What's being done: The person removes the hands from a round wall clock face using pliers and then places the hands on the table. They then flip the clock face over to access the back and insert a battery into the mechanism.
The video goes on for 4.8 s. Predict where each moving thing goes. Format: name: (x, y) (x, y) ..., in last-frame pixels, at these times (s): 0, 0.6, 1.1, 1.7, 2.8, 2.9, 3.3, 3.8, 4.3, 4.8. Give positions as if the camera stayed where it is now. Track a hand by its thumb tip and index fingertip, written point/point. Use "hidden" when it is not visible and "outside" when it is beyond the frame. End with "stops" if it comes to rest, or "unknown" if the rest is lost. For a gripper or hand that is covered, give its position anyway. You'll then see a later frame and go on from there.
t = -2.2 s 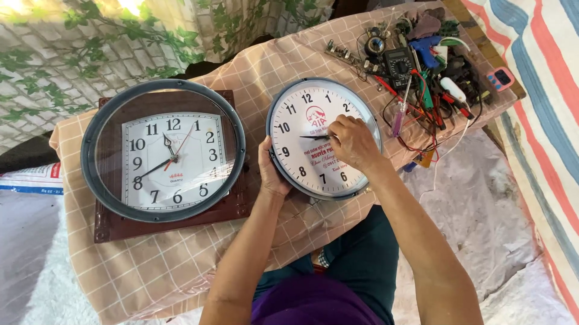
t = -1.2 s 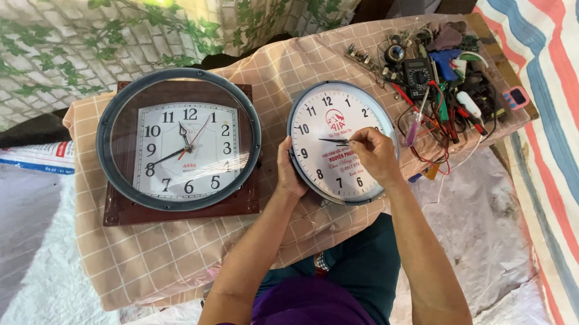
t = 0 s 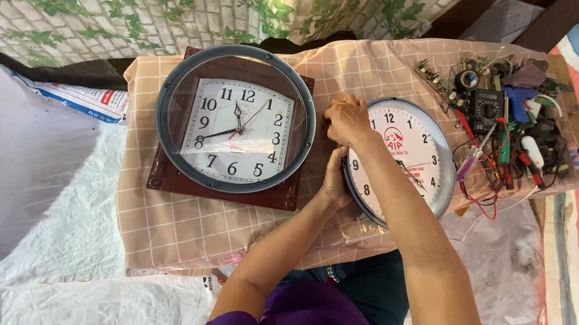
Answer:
round white AIA wall clock: (398, 162) (399, 164) (408, 168) (405, 165) (398, 165) (399, 165) (405, 167) (409, 169) stops
left hand: (349, 142)/(365, 150) (349, 138)/(368, 150) (354, 139)/(375, 150) (352, 140)/(373, 151) (353, 145)/(365, 153) (355, 147)/(366, 156) (357, 143)/(372, 156) (357, 142)/(374, 153) stops
right hand: (333, 129)/(331, 126) (412, 145)/(411, 140) (414, 174)/(412, 167) (418, 173)/(416, 172) (326, 120)/(326, 119) (332, 117)/(332, 115) (420, 157)/(418, 154) (409, 173)/(409, 168) stops

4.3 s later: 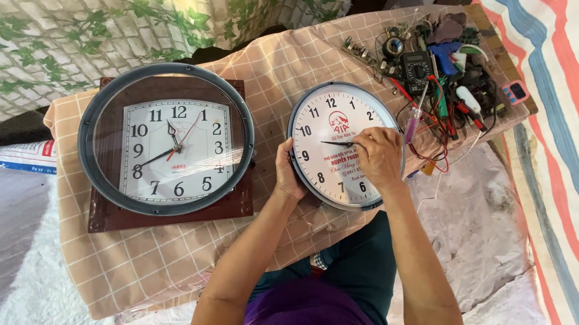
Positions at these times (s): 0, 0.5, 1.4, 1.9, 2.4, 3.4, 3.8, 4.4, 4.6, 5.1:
black minute hand: hidden hidden hidden hidden hidden (348, 125) (343, 127) (339, 149) (358, 136) (334, 138)
right hand: (357, 144)/(353, 144) (355, 144)/(352, 144) (353, 149)/(353, 146) (355, 148)/(355, 147) (354, 147)/(353, 147) (353, 145)/(352, 145) (353, 146)/(353, 146) (355, 143)/(353, 144) (362, 138)/(362, 139) (291, 117)/(297, 119)

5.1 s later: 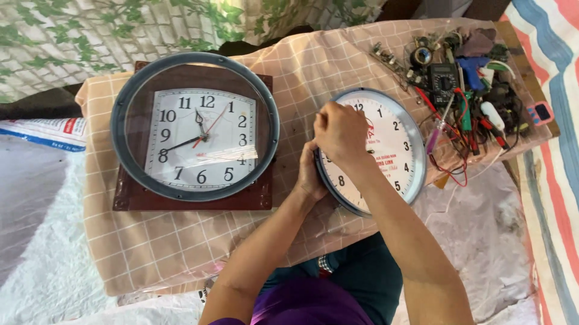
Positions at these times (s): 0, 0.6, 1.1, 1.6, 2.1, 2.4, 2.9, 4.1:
black minute hand: (357, 142) (327, 141) (328, 141) (316, 134) (303, 126) stops
black hour hand: (360, 149) (360, 149) (360, 149) (360, 149) (360, 149) (360, 149) (359, 153) (358, 126)
right hand: (318, 117)/(324, 119) (333, 142)/(325, 138) (335, 144)/(332, 141) (308, 139)/(294, 120) (308, 122)/(304, 119) (370, 135)/(369, 130) (374, 159)/(371, 147) (371, 133)/(368, 131)

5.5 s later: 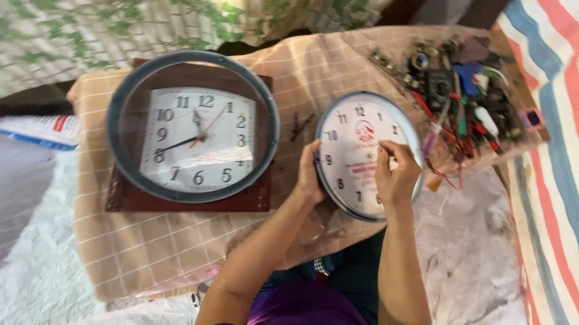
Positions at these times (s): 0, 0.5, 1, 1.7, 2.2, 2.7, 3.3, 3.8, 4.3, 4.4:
red-handled pliers: (487, 135) (487, 135) (487, 135) (487, 135) (487, 135) (487, 135) (487, 135) (487, 135) (495, 134) (506, 135)
left hand: (320, 135)/(336, 148) (326, 135)/(344, 144) (327, 138)/(345, 144) (336, 130)/(357, 136) (329, 131)/(349, 135) (334, 128)/(355, 134) (332, 149)/(311, 132) (361, 175)/(325, 142) (356, 201)/(339, 165) (358, 201)/(339, 165)
right hand: (384, 149)/(381, 144) (371, 164)/(374, 156) (386, 162)/(384, 157) (433, 180)/(433, 175) (468, 159)/(473, 156) (465, 146)/(468, 146) (465, 158)/(466, 155) (466, 148)/(461, 150) (492, 150)/(487, 151) (501, 156)/(499, 153)

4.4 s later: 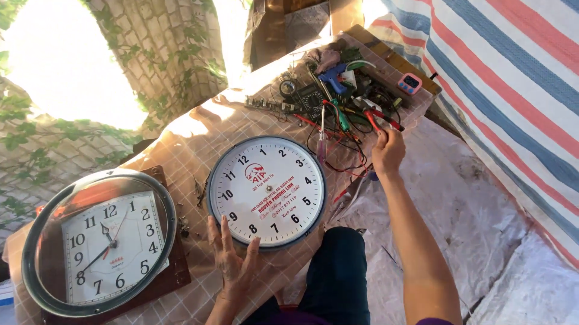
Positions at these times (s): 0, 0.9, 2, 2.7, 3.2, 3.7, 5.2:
red-handled pliers: (375, 116) (291, 221) (276, 185) (275, 186) (271, 187) (273, 181) (277, 181)
left hand: (256, 239)/(224, 217) (295, 225)/(291, 220) (267, 183)/(270, 181) (267, 187)/(271, 188) (269, 194)/(269, 166) (274, 186)/(287, 164) (283, 165)/(291, 164)
right hand: (383, 133)/(381, 131) (299, 258)/(299, 240) (281, 178)/(284, 176) (279, 180)/(280, 179) (273, 182)/(277, 179) (280, 179)/(281, 176) (278, 178)/(279, 174)

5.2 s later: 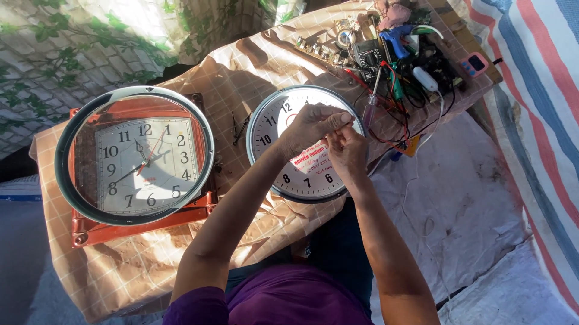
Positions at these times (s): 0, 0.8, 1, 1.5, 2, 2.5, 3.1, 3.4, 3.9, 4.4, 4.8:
red-handled pliers: (331, 134) (317, 132) (319, 132) (315, 124) (315, 124) (317, 119) (321, 127) (320, 131) (320, 133) (322, 126) (323, 120)
left hand: (346, 117)/(353, 118) (338, 102)/(344, 103) (339, 112)/(342, 105) (311, 141)/(336, 99) (320, 147)/(337, 98) (339, 144)/(331, 93) (347, 136)/(316, 92) (343, 121)/(326, 65) (347, 132)/(351, 123) (335, 107)/(338, 98) (327, 139)/(340, 87)
right hand: (327, 132)/(327, 128) (300, 137)/(327, 116) (298, 140)/(320, 115) (304, 140)/(319, 116) (306, 140)/(316, 112) (310, 146)/(313, 112) (301, 141)/(300, 120) (309, 135)/(308, 123) (305, 138)/(310, 132) (309, 140)/(321, 121) (315, 139)/(325, 105)

